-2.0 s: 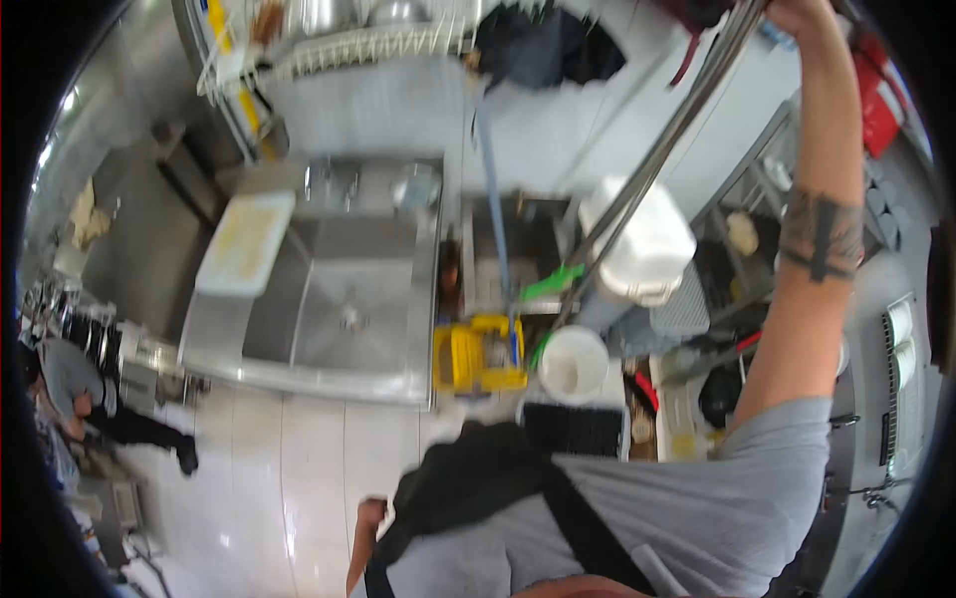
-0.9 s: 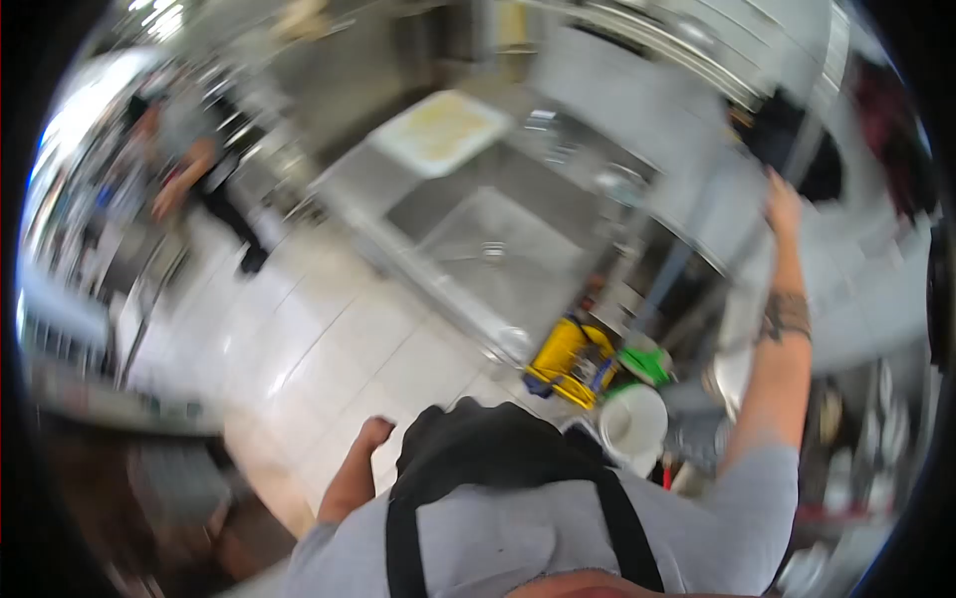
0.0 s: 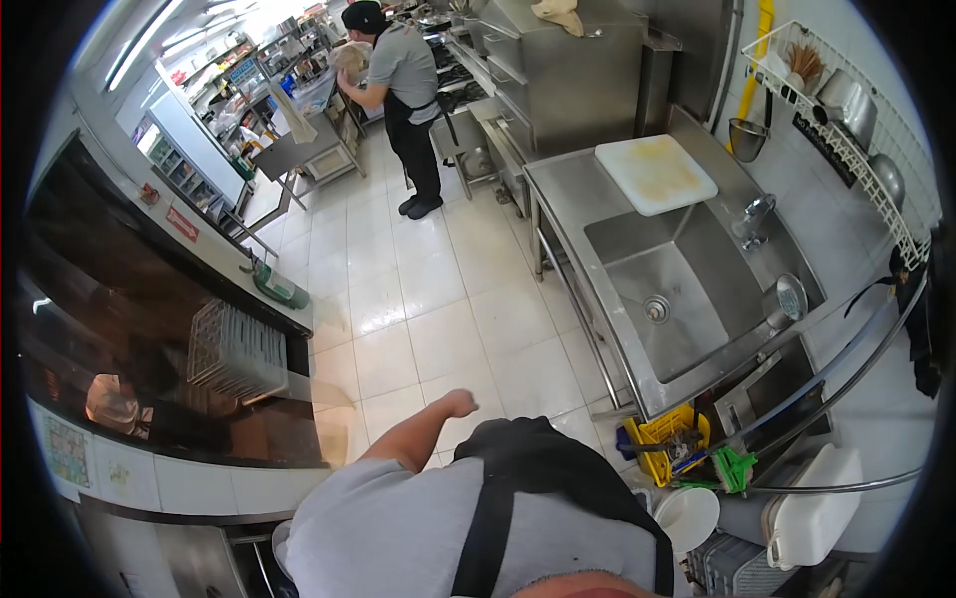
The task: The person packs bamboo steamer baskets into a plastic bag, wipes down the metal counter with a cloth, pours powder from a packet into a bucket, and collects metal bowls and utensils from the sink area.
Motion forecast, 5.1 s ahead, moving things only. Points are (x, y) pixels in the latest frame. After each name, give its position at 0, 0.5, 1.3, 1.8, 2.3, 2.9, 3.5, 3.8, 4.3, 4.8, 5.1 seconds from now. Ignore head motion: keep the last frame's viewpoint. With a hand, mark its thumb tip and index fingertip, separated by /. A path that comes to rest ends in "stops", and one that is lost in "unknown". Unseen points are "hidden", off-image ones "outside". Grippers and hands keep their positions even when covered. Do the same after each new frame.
white plastic bucket: (686, 520) (686, 520) (686, 520) (686, 520) (686, 520) (680, 526) (706, 552) outside (512, 550) outside outside
left hand: (477, 404)/(465, 407) (490, 389)/(481, 385) (486, 388)/(489, 390) (662, 456)/(677, 450) (664, 454)/(671, 453) (663, 437)/(670, 442) (668, 447)/(673, 450) (646, 449)/(651, 440) (485, 468)/(482, 467) (492, 574)/(493, 569) outside
right hand: (661, 530)/(671, 534) (605, 520)/(606, 526) (502, 554)/(497, 557) (534, 570)/(531, 573) (655, 524)/(663, 528) (670, 512)/(671, 512) (701, 555)/(704, 560) outside/(661, 597) (509, 574)/(514, 572) outside outside

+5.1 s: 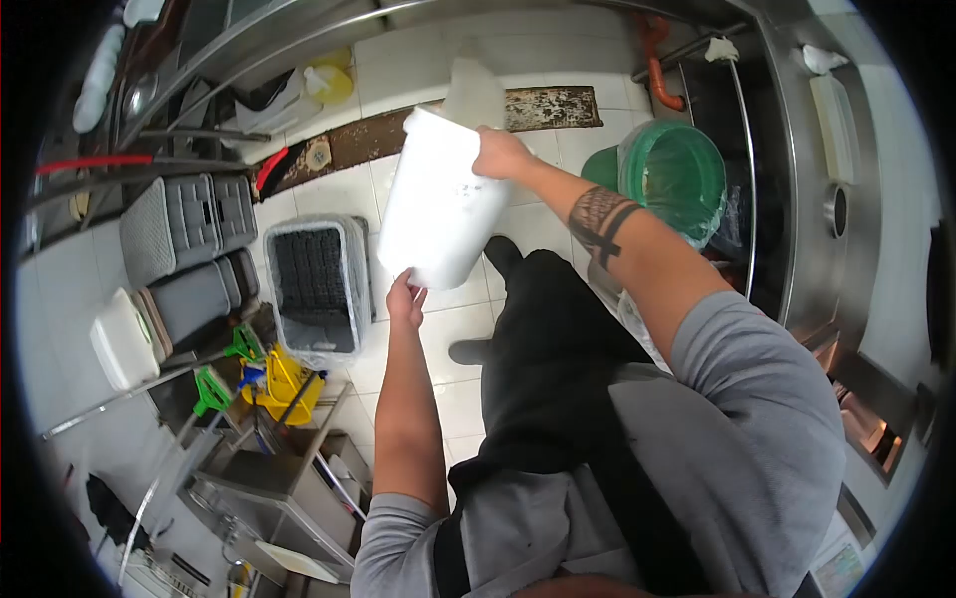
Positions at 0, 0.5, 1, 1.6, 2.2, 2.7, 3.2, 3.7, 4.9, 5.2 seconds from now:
white plastic bucket: (441, 202) (507, 126) (462, 160) (574, 118) (479, 268) (394, 468) (397, 430) (402, 307) (402, 254) (402, 254)
left hand: (406, 268)/(411, 270) (448, 201)/(453, 207) (405, 232)/(408, 235) (521, 133)/(518, 137) (417, 323)/(421, 319) (385, 468)/(399, 457) (422, 443)/(424, 435) (418, 333)/(418, 333) (424, 369)/(424, 368) (415, 393)/(417, 392)
right hand: (482, 158)/(482, 139) (543, 97)/(538, 79) (511, 129)/(508, 115) (629, 118)/(630, 111) (513, 255)/(509, 229) (429, 458)/(422, 458) (451, 438)/(443, 433) (534, 343)/(541, 338) (615, 246)/(619, 248) (607, 255)/(612, 258)

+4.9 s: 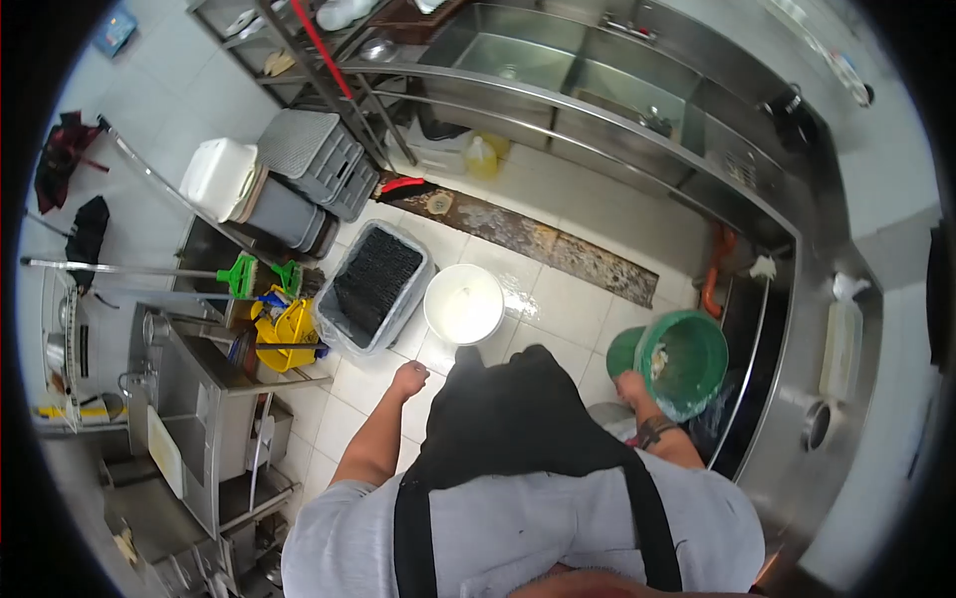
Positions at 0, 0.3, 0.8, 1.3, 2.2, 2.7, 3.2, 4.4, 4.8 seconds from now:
clear plastic packet of white powder: hidden hidden hidden hidden hidden hidden (293, 457) (377, 379) (428, 314)
left hand: (429, 368)/(427, 371) (408, 382)/(408, 384) (401, 492)/(401, 500) (397, 470)/(396, 469) (383, 539)/(387, 537) (374, 510)/(382, 508) (346, 506)/(351, 503) (396, 391)/(393, 370) (438, 325)/(426, 306)
right hand: (611, 380)/(614, 383) (603, 368)/(606, 372) (522, 328)/(517, 269) (367, 459)/(328, 413) (331, 431)/(338, 423) (279, 446)/(270, 436) (299, 458)/(301, 457) (366, 365)/(359, 369) (428, 283)/(421, 286)

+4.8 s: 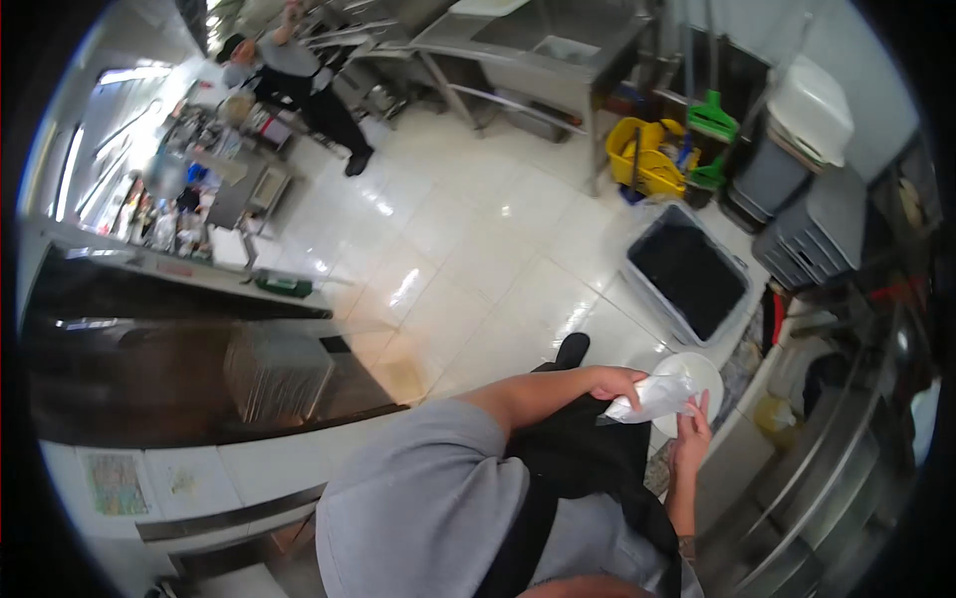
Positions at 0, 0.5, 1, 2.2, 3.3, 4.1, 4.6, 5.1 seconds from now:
clear plastic packet of white powder: (650, 398) (649, 425) (621, 411) (699, 416) (632, 406) (673, 421) (669, 420) (681, 417)
left hand: (636, 408)/(658, 390) (639, 418)/(661, 403) (603, 409)/(631, 386) (678, 411)/(673, 387) (631, 372)/(639, 395) (676, 414)/(669, 416) (671, 412)/(666, 408) (549, 382)/(543, 379)
right hand: (680, 410)/(680, 402) (672, 439)/(675, 430) (639, 424)/(641, 413) (722, 417)/(720, 413) (676, 413)/(673, 406) (695, 411)/(690, 406) (698, 412)/(696, 407) (700, 414)/(700, 410)

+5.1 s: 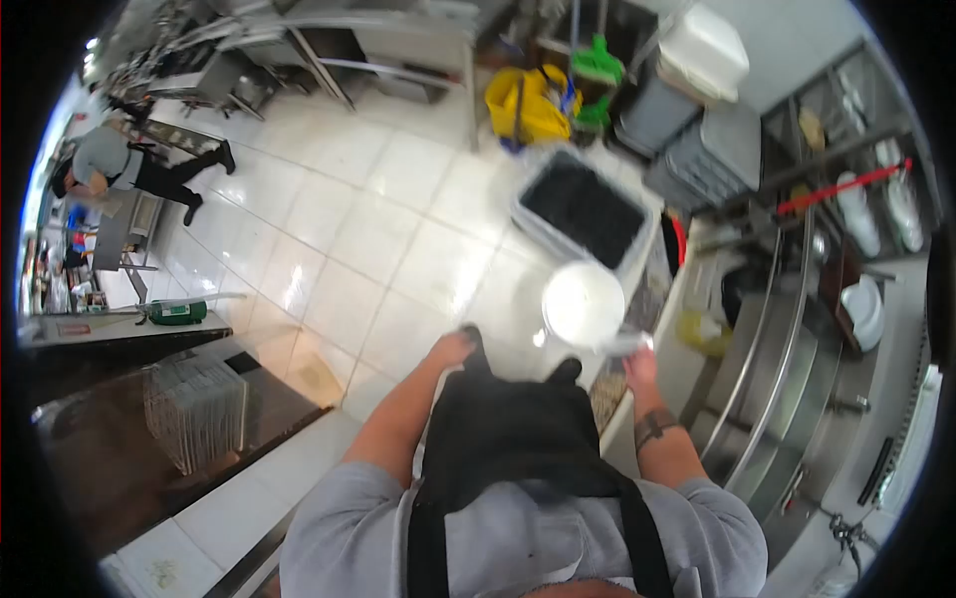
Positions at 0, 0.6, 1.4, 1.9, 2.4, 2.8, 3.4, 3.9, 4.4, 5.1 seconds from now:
clear plastic packet of white powder: (618, 344) (570, 271) (370, 74) outside outside outside outside outside outside outside
left hand: (477, 340)/(469, 339) (386, 326)/(378, 333) (349, 95)/(336, 84) outside outside outside outside outside outside outside
right hand: (636, 337)/(635, 333) (599, 258)/(598, 254) (383, 54)/(383, 56) outside outside outside outside outside outside outside

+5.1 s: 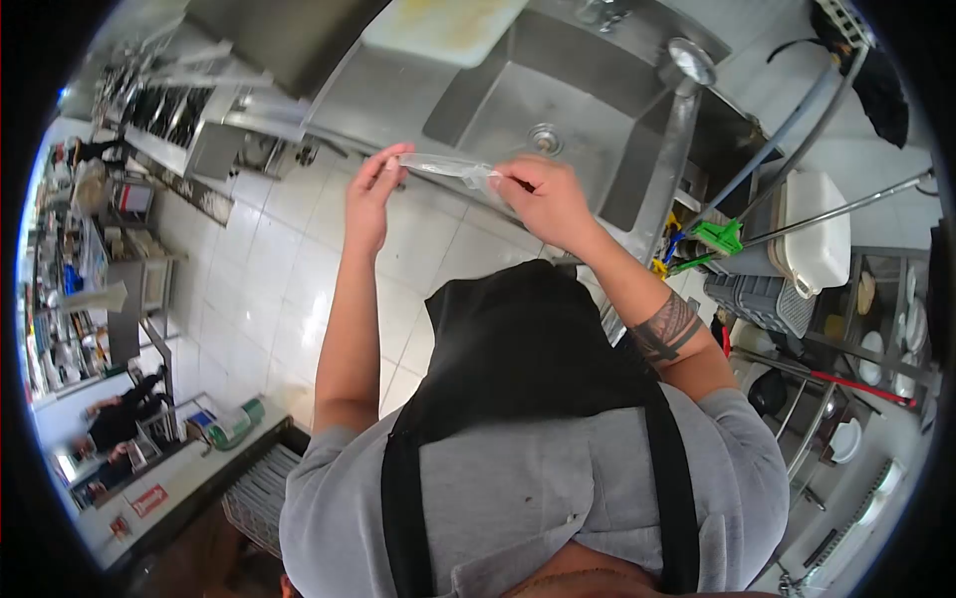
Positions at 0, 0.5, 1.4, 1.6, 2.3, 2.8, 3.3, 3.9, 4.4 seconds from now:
clear plastic packet of white powder: (448, 167) (400, 311) (446, 256) hidden hidden hidden hidden hidden hidden
steel saucepan with a long handle: hidden hidden hidden hidden hidden hidden outside (383, 79) (378, 77)
left hand: (395, 158)/(406, 148) (345, 403)/(350, 404) (373, 428)/(375, 430) (375, 401)/(377, 399) (435, 36)/(432, 31) outside (554, 48)/(559, 53) (403, 128)/(403, 125) (392, 119)/(388, 119)
right hand: (498, 178)/(497, 174) (412, 298)/(414, 304) (441, 266)/(443, 265) (408, 312)/(403, 300) unknown

